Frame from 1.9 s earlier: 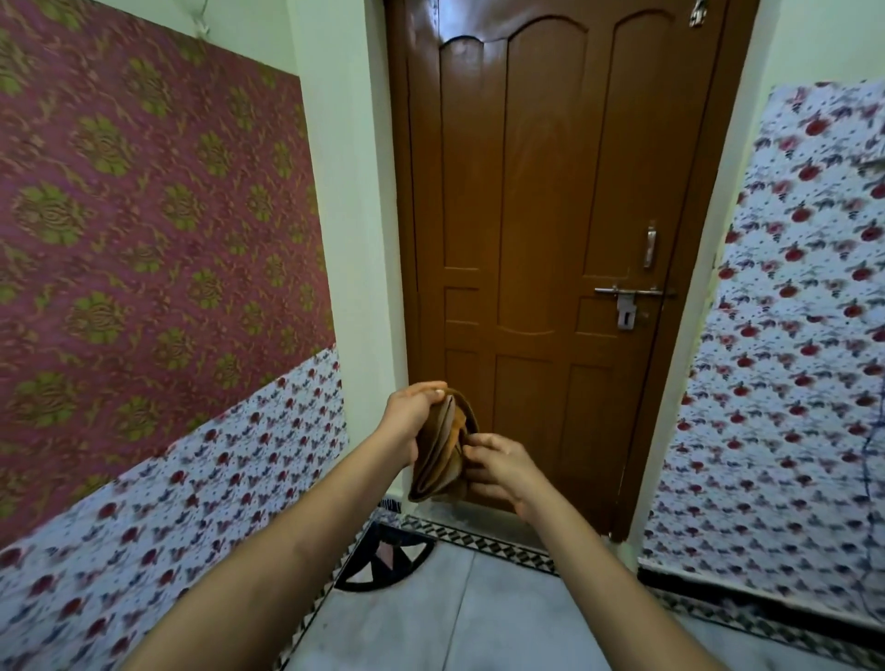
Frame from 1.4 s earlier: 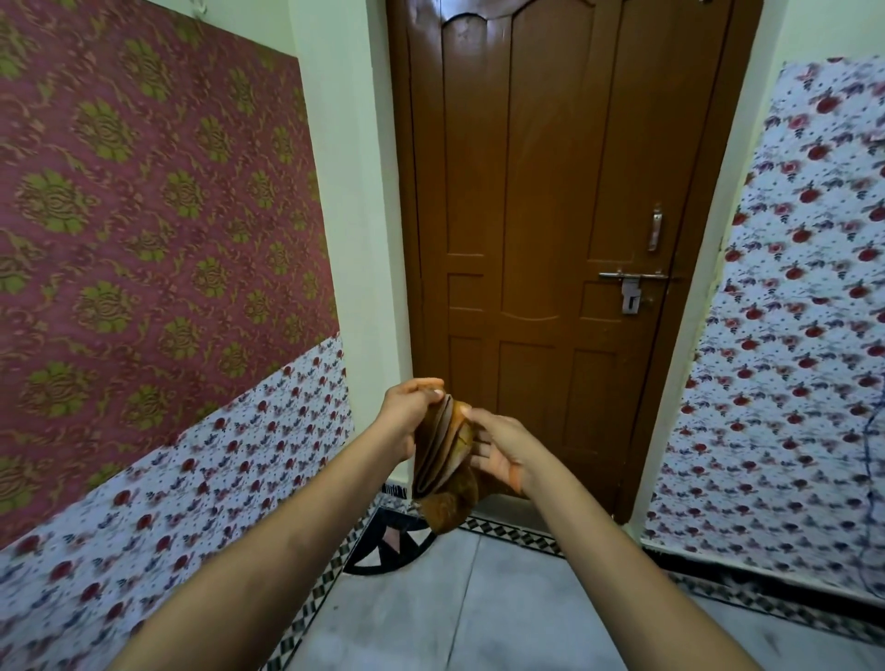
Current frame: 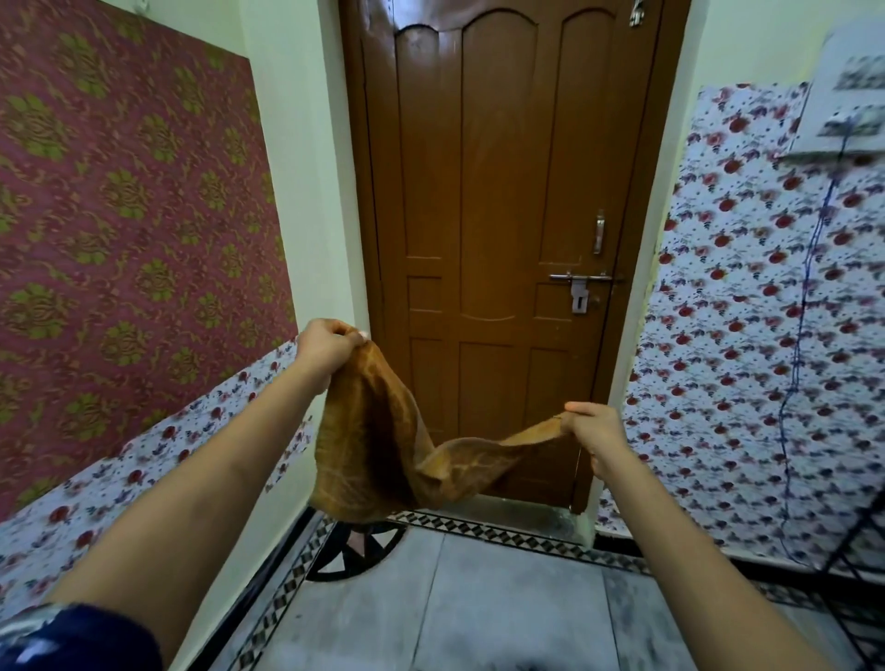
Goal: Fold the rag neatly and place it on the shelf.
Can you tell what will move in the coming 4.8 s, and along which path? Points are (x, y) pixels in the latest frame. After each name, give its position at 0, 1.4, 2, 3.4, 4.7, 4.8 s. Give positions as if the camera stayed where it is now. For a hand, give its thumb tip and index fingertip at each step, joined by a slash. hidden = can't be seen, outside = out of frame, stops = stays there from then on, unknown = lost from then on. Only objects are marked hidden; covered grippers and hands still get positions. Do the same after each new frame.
brown patterned rag: (404, 457) (434, 579) (431, 489) (441, 500) (459, 475) (458, 480)
left hand: (365, 329)/(360, 333) (468, 461)/(465, 444) (403, 375)/(423, 374) (428, 402)/(439, 395) (451, 397)/(451, 371) (457, 393)/(454, 391)
right hand: (561, 428)/(563, 408) (490, 452)/(461, 466) (450, 463)/(458, 457) (450, 395)/(445, 398) (446, 400)/(442, 383) (450, 400)/(452, 382)

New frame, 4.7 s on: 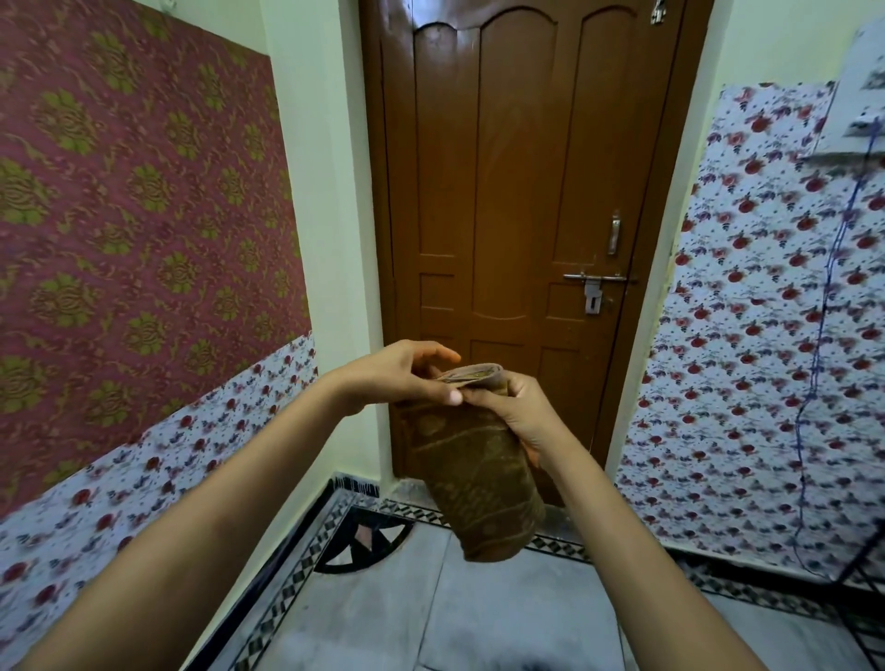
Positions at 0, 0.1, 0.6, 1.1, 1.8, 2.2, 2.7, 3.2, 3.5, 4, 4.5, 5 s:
brown patterned rag: (473, 468) (472, 472) (463, 413) (438, 416) (451, 503) (432, 492) (439, 479) (447, 501) (476, 513) (699, 577) outside outside
left hand: (467, 390)/(467, 365) (473, 387)/(469, 384) (474, 283)/(473, 297) (358, 345)/(362, 357) (460, 460)/(462, 453) (426, 457)/(429, 451) (407, 453)/(413, 461) (416, 480)/(418, 479) (449, 488)/(449, 484) (669, 544)/(665, 544) outside outside
right hand: (462, 393)/(457, 377) (465, 393)/(467, 376) (480, 440)/(471, 422) (515, 418)/(506, 420) (481, 428)/(460, 465) (490, 425)/(454, 446) (453, 480)/(453, 470) (466, 497)/(467, 489) (499, 512)/(499, 505) (725, 571)/(714, 558) outside outside

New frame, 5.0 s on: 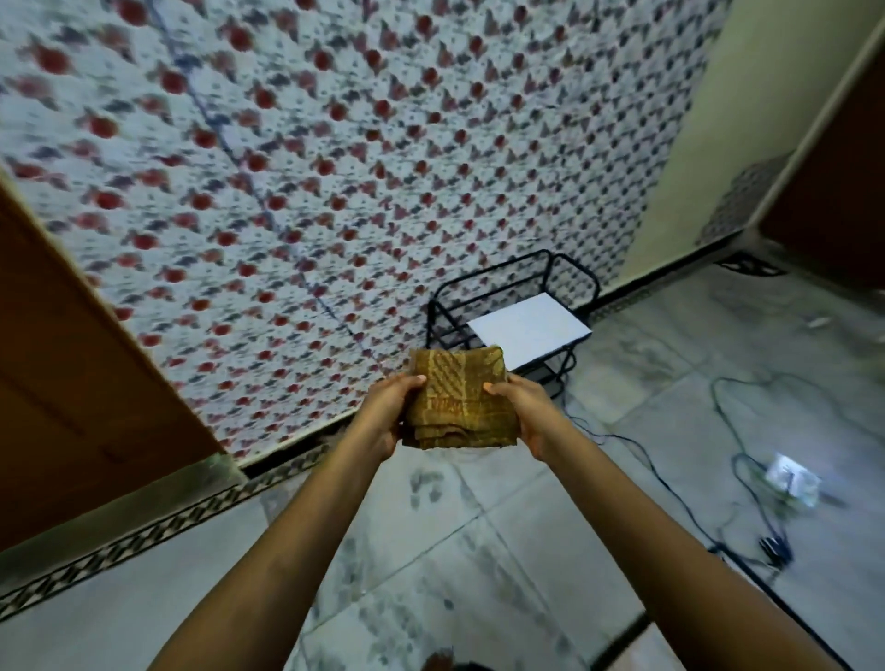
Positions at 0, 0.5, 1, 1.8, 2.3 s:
brown patterned rag: (459, 397) (565, 293) (579, 253) (526, 309) (515, 315)
left hand: (425, 378)/(430, 377) (542, 280)/(547, 281) (561, 244)/(561, 243) (512, 305)/(511, 305) (505, 315)/(501, 316)
right hand: (482, 386)/(477, 379) (583, 283)/(577, 283) (591, 244)/(586, 246) (534, 306)/(529, 308) (528, 312)/(521, 311)

